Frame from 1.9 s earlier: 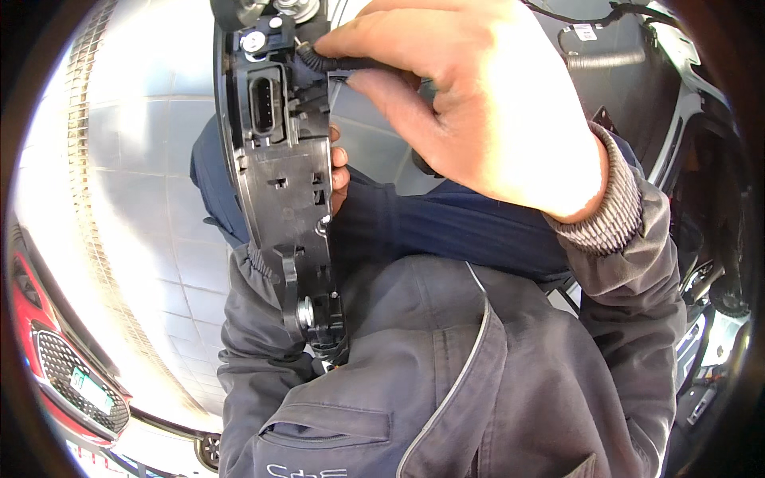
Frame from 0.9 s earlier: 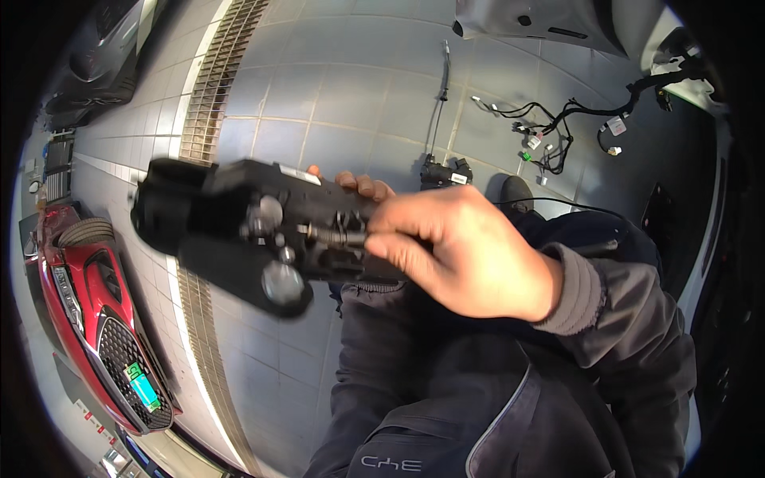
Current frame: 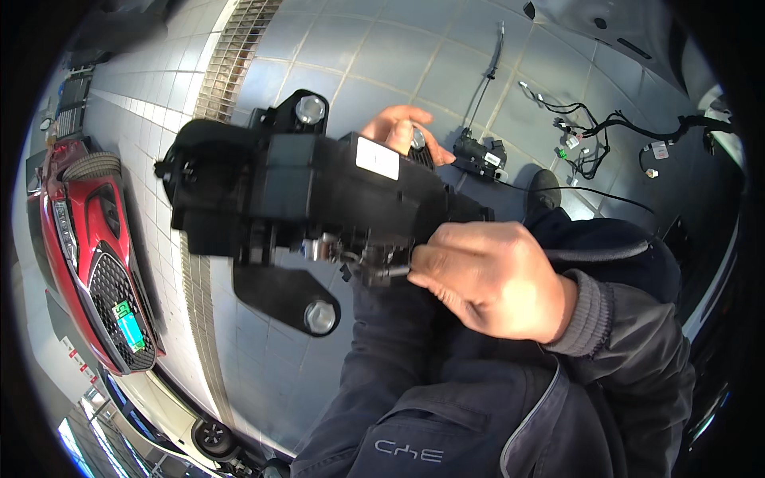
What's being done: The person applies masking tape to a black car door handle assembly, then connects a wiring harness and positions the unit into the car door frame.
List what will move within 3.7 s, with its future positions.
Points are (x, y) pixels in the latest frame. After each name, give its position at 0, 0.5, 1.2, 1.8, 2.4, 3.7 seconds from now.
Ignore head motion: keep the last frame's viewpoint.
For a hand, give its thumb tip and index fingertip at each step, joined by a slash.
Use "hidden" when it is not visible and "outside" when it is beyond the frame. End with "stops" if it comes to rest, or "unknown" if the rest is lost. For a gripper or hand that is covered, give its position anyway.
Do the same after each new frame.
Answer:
black car door handle assembly: (341, 197) (370, 223) (372, 235) (368, 215) (384, 242) (400, 168)
black control cable with foam sleeve: (580, 255) (589, 245) (596, 224) (436, 251) (592, 241) (457, 160)
left hand: (396, 123)/(427, 119) (377, 129)/(383, 116) (355, 140)/(344, 112) (368, 123)/(356, 96) (341, 147)/(319, 118) (384, 124)/(429, 104)
right hand: (421, 279)/(421, 266) (435, 277)/(433, 262) (454, 288)/(462, 274) (447, 261)/(446, 245) (450, 289)/(448, 266) (475, 169)/(481, 185)

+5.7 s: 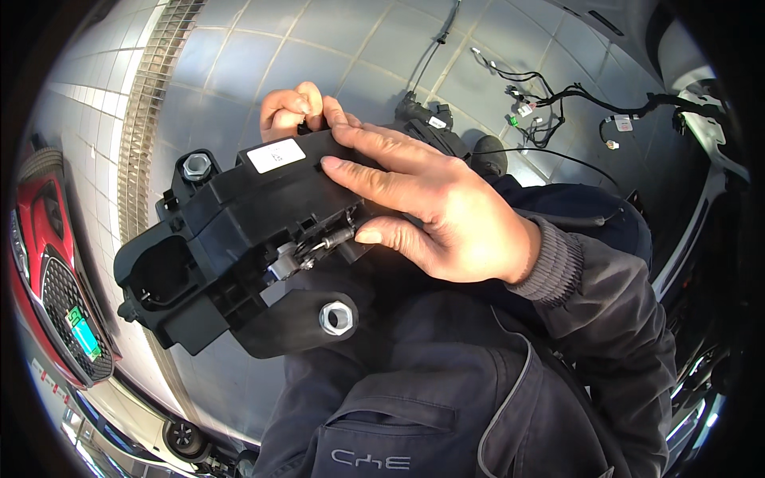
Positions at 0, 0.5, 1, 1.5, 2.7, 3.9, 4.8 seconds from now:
black car door handle assembly: (299, 197) (290, 170) (285, 166) (284, 158) (278, 175) (266, 191) (290, 147)
black control cable with foam sleeve: (574, 222) (578, 221) (600, 220) (604, 204) (387, 164) (356, 173) (441, 122)
left hand: (289, 101)/(296, 105) (293, 113)/(306, 104) (297, 122)/(298, 104) (298, 121)/(310, 107) (273, 105)/(265, 105) (242, 124)/(234, 127) (233, 127)/(240, 118)
right hand: (360, 235)/(328, 161) (353, 209)/(331, 140) (340, 197)/(322, 131) (348, 171)/(322, 126) (429, 172)/(412, 153) (381, 180)/(410, 169) (466, 136)/(466, 112)

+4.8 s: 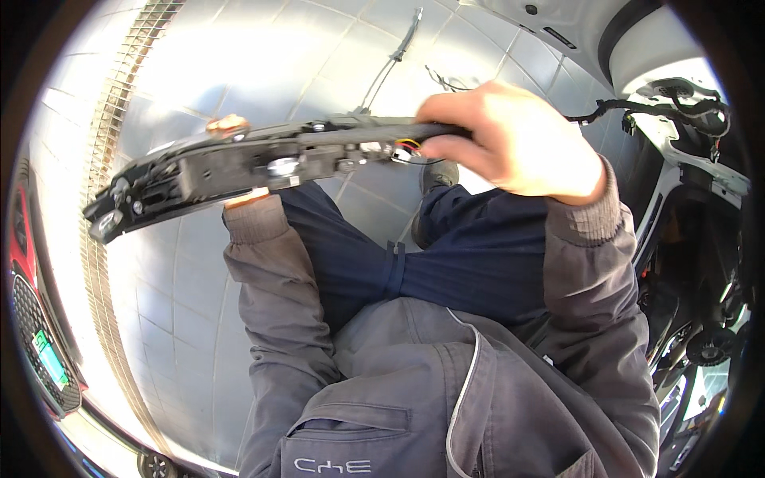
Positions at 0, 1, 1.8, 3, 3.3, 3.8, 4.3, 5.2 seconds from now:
black car door handle assembly: (251, 161) (241, 159) (297, 64) (286, 72) (285, 76) (280, 77) (264, 88) (276, 140)
black control cable with foam sleeve: (400, 133) (353, 69) outside outside outside outside (321, 8) (367, 73)
black door latch unit: (381, 132) (381, 132) (380, 133) (382, 140) (384, 137) (390, 138) (390, 146) (405, 131)
left hand: (197, 139)/(205, 129) (194, 156)/(207, 131) (160, 197)/(191, 109) (162, 163)/(184, 113) (162, 173)/(176, 117) (163, 179)/(178, 115) (168, 176)/(191, 119) (168, 188)/(183, 121)
right hand: (424, 145)/(423, 123) (408, 78)/(384, 59) (492, 20)/outside (415, 39)/outside (415, 43)/outside (405, 24)/(437, 7) (414, 11)/(424, 3) (470, 53)/(416, 88)

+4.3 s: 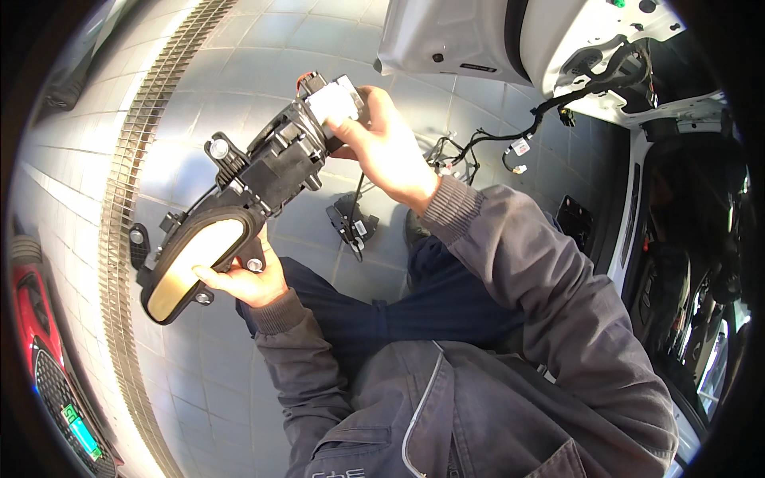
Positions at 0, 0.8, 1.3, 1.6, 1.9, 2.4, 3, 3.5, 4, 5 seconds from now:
black car door handle assembly: (249, 197) (265, 236) (321, 326) (343, 337) (326, 333) (318, 339) (287, 290) (298, 300) (301, 293) (292, 307)
black control cable with foam sleeve: (273, 127) (299, 191) (348, 277) (343, 264) (337, 249) (309, 268) (284, 158) (285, 203) (293, 204) (279, 220)
black door latch unit: (351, 221) (345, 211) (340, 204) stops
left hand: (192, 270)/(200, 224) (191, 279)/(194, 225) (321, 403)/(316, 384) (358, 360)/(315, 284) (336, 323)/(319, 294) (320, 308)/(299, 282) (245, 240)/(239, 216) (260, 206)/(268, 180) (269, 209)/(279, 200) (255, 225)/(264, 223)
right hand: (334, 114)/(346, 97) (350, 158)/(337, 186) (399, 283)/(395, 269) (377, 317)/(374, 296) (352, 269)/(346, 260) (328, 263)/(316, 257) (320, 181)/(302, 165) (301, 217)/(295, 213) (309, 266)/(301, 199) (292, 251)/(287, 229)

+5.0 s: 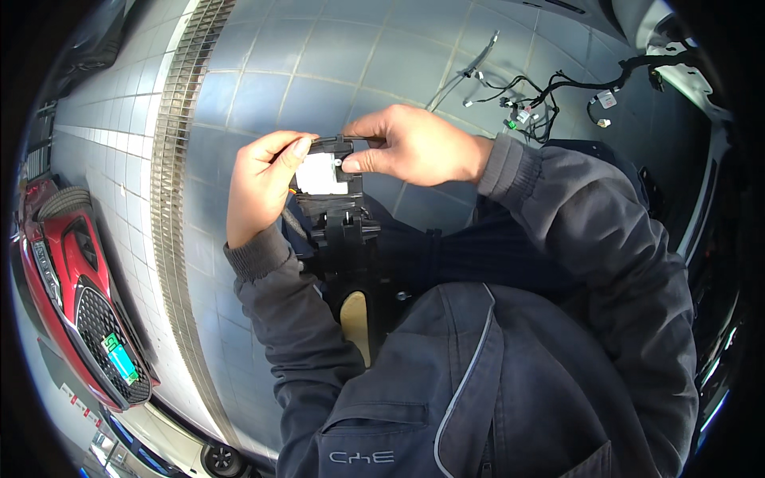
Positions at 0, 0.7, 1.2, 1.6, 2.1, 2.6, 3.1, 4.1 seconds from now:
black car door handle assembly: (341, 233) (331, 240) (237, 215) (275, 198) (308, 194) (323, 163) (353, 152) (550, 206)
black control cable with foam sleeve: (335, 137) (342, 135) (216, 119) (263, 76) (290, 51) (320, 34) (367, 15) (727, 244)
black door latch unit: (401, 116) (401, 116) (401, 116) (401, 116) (401, 116) (401, 116) (423, 116) (458, 119)
left hand: (306, 142)/(317, 141) (294, 171)/(286, 135) (122, 179)/(119, 130) (160, 131)/(152, 99) (199, 137)/(129, 69) (304, 143)/(280, 71) (271, 244)/(305, 185) (420, 125)/(413, 114)
right hand: (346, 171)/(343, 148) (374, 174)/(354, 148) (350, 216)/(307, 195) (361, 197)/(324, 171) (350, 269)/(344, 162) (337, 243)/(340, 174) (347, 181)/(335, 136) (723, 338)/(732, 225)

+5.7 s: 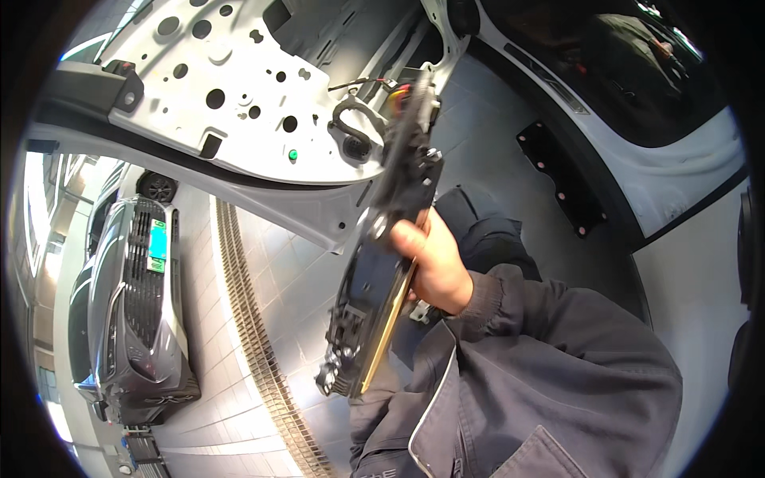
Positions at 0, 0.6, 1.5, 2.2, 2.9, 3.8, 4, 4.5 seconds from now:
black car door handle assembly: (382, 245) (288, 367) (298, 324) (307, 320) (316, 293) (273, 288) (263, 306) (300, 138)
black control cable with foam sleeve: (400, 137) (194, 375) (297, 277) (305, 281) (299, 255) (153, 328) (115, 369) (349, 69)
black door latch unit: hidden (434, 264) hidden hidden hidden (368, 252) (366, 280) (376, 287)
left hand: (381, 307)/(372, 291) (326, 375)/(298, 358) (328, 346)/(306, 310) (310, 304)/(314, 287) (278, 328)/(275, 285) (296, 326)/(256, 277) (321, 299)/(234, 250) (346, 182)/(241, 148)
right hand: (403, 221)/(389, 210) (308, 388)/(263, 336) (350, 254)/(350, 256) (359, 273)/(353, 276) (362, 243)/(334, 254) (395, 169)/(362, 174) (385, 184)/(359, 204) (384, 221)/(354, 167)

